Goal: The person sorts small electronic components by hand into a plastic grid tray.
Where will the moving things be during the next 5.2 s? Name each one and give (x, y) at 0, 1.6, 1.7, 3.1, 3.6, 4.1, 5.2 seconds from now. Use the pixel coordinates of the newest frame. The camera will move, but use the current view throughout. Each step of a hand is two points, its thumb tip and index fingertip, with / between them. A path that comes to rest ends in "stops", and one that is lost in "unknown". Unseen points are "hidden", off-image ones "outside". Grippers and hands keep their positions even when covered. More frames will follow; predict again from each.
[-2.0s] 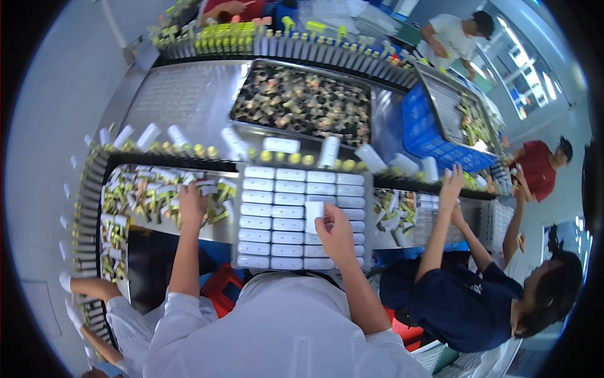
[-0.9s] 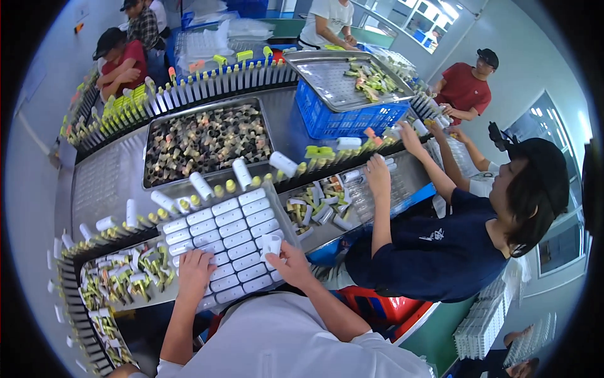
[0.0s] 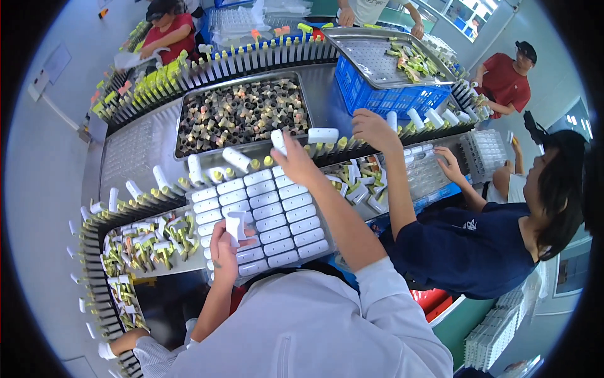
white plastic shell: (236, 227) (259, 208) (260, 208) (265, 208) (274, 206) hidden hidden
white plastic shell: (279, 143) (294, 230) (294, 229) hidden hidden (277, 206) hidden
left hand: (222, 231)/(233, 223) (265, 214)/(257, 200) (266, 215)/(258, 201) (288, 211)/(276, 199) (292, 208)/(281, 196) (124, 228)/(119, 225) (91, 274)/(89, 271)
right hand: (276, 153)/(283, 137) (288, 238)/(295, 222) (290, 238)/(295, 222) (357, 205)/(356, 201) (356, 207)/(361, 190) (271, 209)/(283, 193) (321, 202)/(330, 188)

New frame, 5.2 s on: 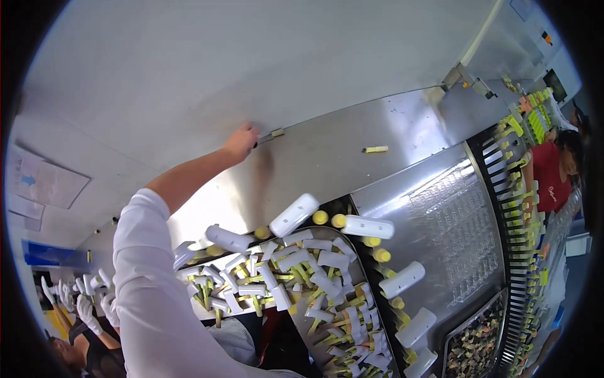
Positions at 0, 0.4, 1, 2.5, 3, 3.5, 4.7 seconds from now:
pale yellow peg with dark end: (272, 135) (303, 142) (350, 155) (479, 374) hidden hidden hidden
pale yellow peg with dark end: (376, 149) (376, 149) (374, 145) (494, 367) outside hidden hidden
left hand: (248, 141)/(252, 136) (286, 142)/(278, 134) (366, 153)/(367, 147) (495, 367)/(492, 365) outside outside outside

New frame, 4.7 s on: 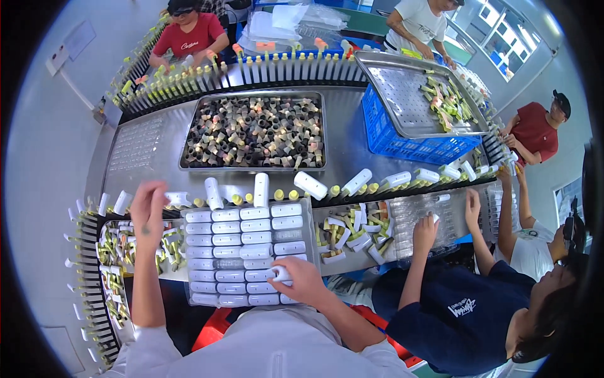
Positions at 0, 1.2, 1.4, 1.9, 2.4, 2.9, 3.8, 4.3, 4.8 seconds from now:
white plastic shell: (280, 275) (264, 287) (266, 286) (251, 260) (259, 259) (282, 246) (266, 247) stops
white plastic shell: hidden hidden hidden hidden hidden (196, 268) (200, 234) stops
left hand: (163, 189)/(166, 183) (355, 63)/(356, 66) (236, 158)/(243, 149) (215, 269)/(211, 259) (213, 265)/(207, 257) (202, 268)/(194, 260) (206, 229)/(205, 224) stops
right hand: (271, 283)/(275, 266) (265, 295)/(262, 278) (265, 294)/(264, 276) (246, 269)/(250, 253) (252, 265)/(256, 249) (272, 253)/(275, 241) (260, 254)/(266, 239) (260, 257)/(263, 242) (259, 258)/(262, 243)

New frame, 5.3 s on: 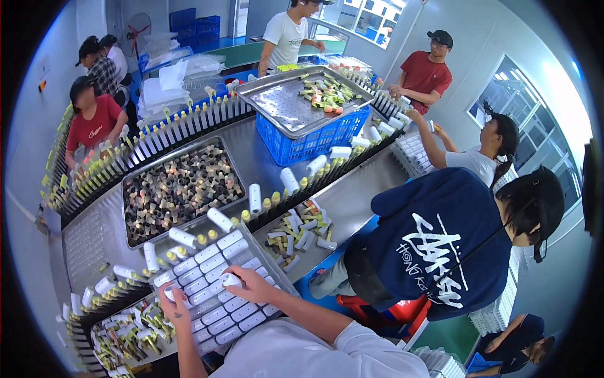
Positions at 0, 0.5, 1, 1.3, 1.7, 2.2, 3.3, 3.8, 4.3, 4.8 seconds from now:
white plastic shell: (231, 281) hidden hidden hidden hidden (348, 139) (356, 126) (246, 274) (241, 273) (244, 268)
white plastic shell: (173, 294) (165, 293) (165, 295) (167, 292) (167, 292) (166, 302) (170, 301) (178, 297) (185, 298) (194, 300)
left hand: (174, 288)/(171, 284) (166, 287)/(166, 285) (169, 287)/(167, 284) (169, 287)/(169, 283) (172, 283)/(170, 280) (169, 297)/(167, 293) (172, 299)/(169, 295) (180, 296)/(177, 288) (191, 296)/(183, 287) (203, 299)/(192, 291)
right hand: (228, 288)/(224, 274) (449, 341)/(435, 344) (430, 365)/(424, 361) outside (446, 339)/(432, 347) (342, 128)/(342, 132) (348, 113)/(347, 118) (239, 281)/(238, 266) (235, 279)/(235, 263) (239, 275)/(235, 261)

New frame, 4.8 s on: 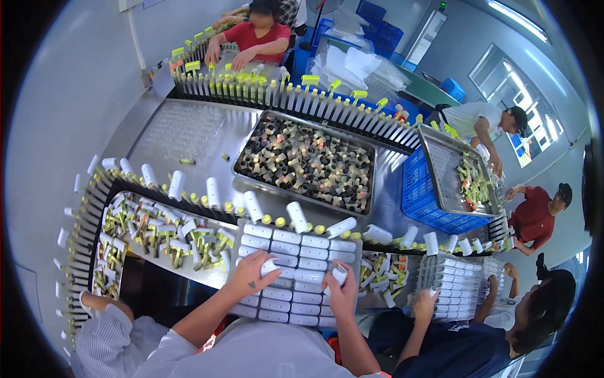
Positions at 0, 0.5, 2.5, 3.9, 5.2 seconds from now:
white plastic shell: (337, 277) (363, 217) (332, 276) (321, 272) (317, 267)
white plastic shell: (270, 267) (265, 267) (268, 268) (257, 262) (255, 260)
left hand: (280, 273)/(275, 259) (273, 272)/(269, 260) (276, 272)/(271, 262) (265, 266)/(263, 259) (262, 263)/(258, 255)
right hand: (328, 278)/(333, 265) (347, 219)/(352, 212) (316, 276)/(319, 269) (312, 270)/(312, 266) (308, 267)/(309, 261)

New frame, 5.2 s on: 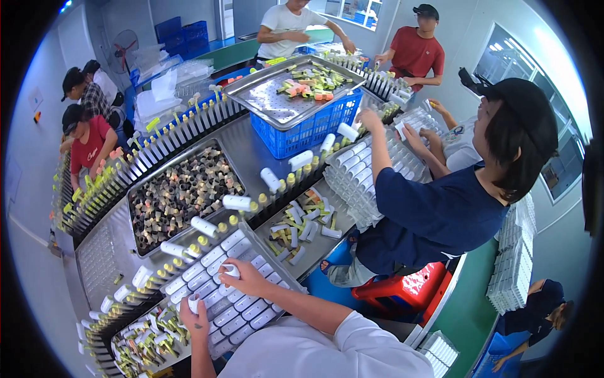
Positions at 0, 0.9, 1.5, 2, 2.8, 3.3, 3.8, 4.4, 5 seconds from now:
white plastic shell: (229, 271) (223, 277) (229, 278) (241, 271) (243, 267) (236, 277) (235, 278) (315, 175) (275, 167)
white plastic shell: (194, 304) (184, 310) (190, 313) (202, 309) (208, 307) (204, 310) stops
left hand: (199, 302)/(194, 299) (188, 305)/(183, 301) (195, 308)/(189, 303) (207, 307)/(202, 304) (215, 305)/(206, 301) (210, 307)/(204, 304) stops
right hand: (221, 278)/(221, 272) (215, 285)/(217, 274) (221, 286)/(221, 276) (233, 280)/(231, 274) (235, 274)/(236, 262) (228, 285)/(230, 270) (230, 285)/(230, 271) (310, 167)/(308, 169) (269, 168)/(282, 163)

